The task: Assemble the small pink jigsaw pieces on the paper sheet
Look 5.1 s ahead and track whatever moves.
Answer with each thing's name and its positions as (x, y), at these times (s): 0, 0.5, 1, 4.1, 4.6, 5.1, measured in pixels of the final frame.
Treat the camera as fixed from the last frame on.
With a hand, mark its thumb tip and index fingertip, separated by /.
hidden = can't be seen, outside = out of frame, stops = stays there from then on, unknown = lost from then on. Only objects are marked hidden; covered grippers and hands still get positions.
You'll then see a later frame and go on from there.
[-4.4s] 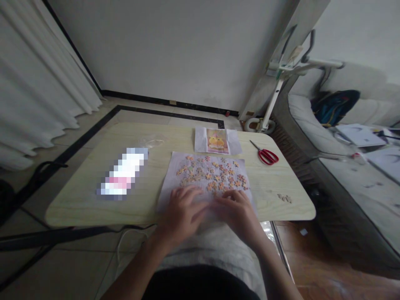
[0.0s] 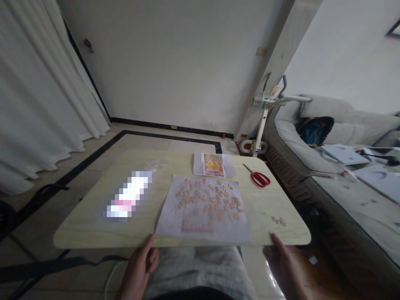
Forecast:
light wooden folding table: (186, 194) (184, 195) (184, 196) (187, 195) (187, 196) (194, 183)
right hand: (265, 241)/(271, 236) (270, 234)/(272, 233) (267, 225)/(268, 225) (300, 218)/(296, 225) (306, 221)/(305, 224) (242, 221)/(240, 213)

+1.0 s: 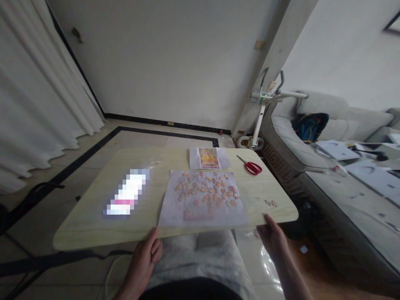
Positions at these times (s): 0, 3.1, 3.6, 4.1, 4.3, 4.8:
light wooden folding table: (183, 189) (187, 187) (186, 189) (194, 175) stops
right hand: (263, 215)/(264, 215) (294, 208)/(290, 215) (299, 210)/(298, 214) (240, 211)/(237, 204) (230, 222)/(225, 213) (232, 214)/(228, 208)

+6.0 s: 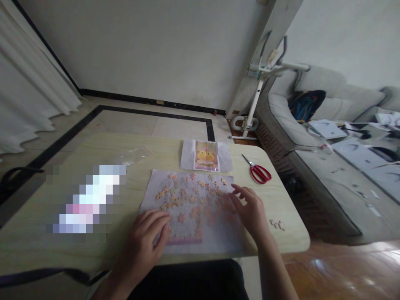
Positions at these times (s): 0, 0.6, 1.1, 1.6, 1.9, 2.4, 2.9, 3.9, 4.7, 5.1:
left hand: (166, 225)/(173, 220) (166, 224)/(173, 220) (158, 228)/(165, 223) unknown
right hand: (232, 196)/(231, 187) (228, 201)/(223, 195) (231, 199)/(225, 193) (228, 199)/(228, 196) (228, 199)/(227, 193) (231, 198)/(230, 196) (233, 199)/(231, 197) (242, 202)/(239, 195) (236, 201)/(234, 198) (234, 204)/(234, 204)

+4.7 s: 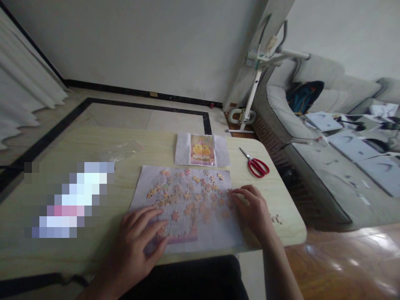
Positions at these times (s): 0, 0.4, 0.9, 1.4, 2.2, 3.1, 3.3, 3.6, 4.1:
small pink jigsaw piece: hidden (229, 201) (187, 228) (193, 226) hidden hidden hidden hidden hidden
left hand: (162, 235)/(168, 225) (162, 235)/(167, 224) (174, 239)/(179, 219) (175, 237)/(178, 228) (145, 224)/(149, 212) (149, 216)/(153, 210) stops
right hand: (233, 196)/(231, 193) (231, 199)/(231, 200) (188, 228)/(194, 229) (200, 227)/(197, 223) (213, 206)/(209, 204) (184, 197)/(181, 196) (185, 188)/(184, 185) (190, 189)/(188, 184) (191, 184)/(186, 182)

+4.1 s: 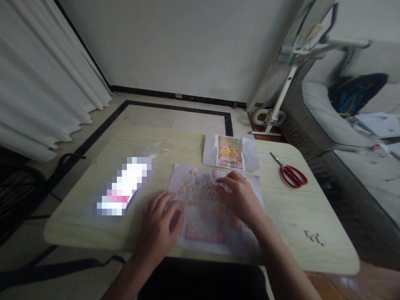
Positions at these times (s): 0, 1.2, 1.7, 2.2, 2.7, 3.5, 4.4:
right hand: (219, 187)/(214, 183) (334, 229)/(329, 222) (319, 232)/(313, 226) (272, 220)/(265, 213) (259, 228)/(255, 230) (242, 226)/(240, 235) (240, 224)/(236, 231)

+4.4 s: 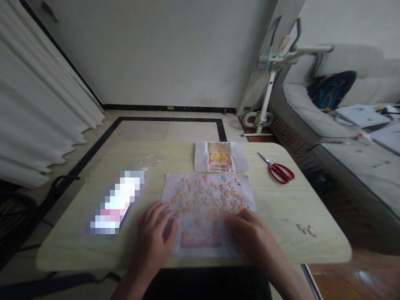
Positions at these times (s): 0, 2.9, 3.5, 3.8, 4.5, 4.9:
left hand: (173, 220)/(176, 215) (179, 258)/(185, 247) (168, 204)/(174, 196) (167, 206)/(177, 199) (171, 204)/(174, 200) (170, 205)/(171, 204)
right hand: (233, 225)/(230, 232) (251, 209)/(246, 205) (245, 208)/(241, 205) (246, 210)/(242, 208) (244, 213)/(241, 211) (244, 214)/(240, 211)

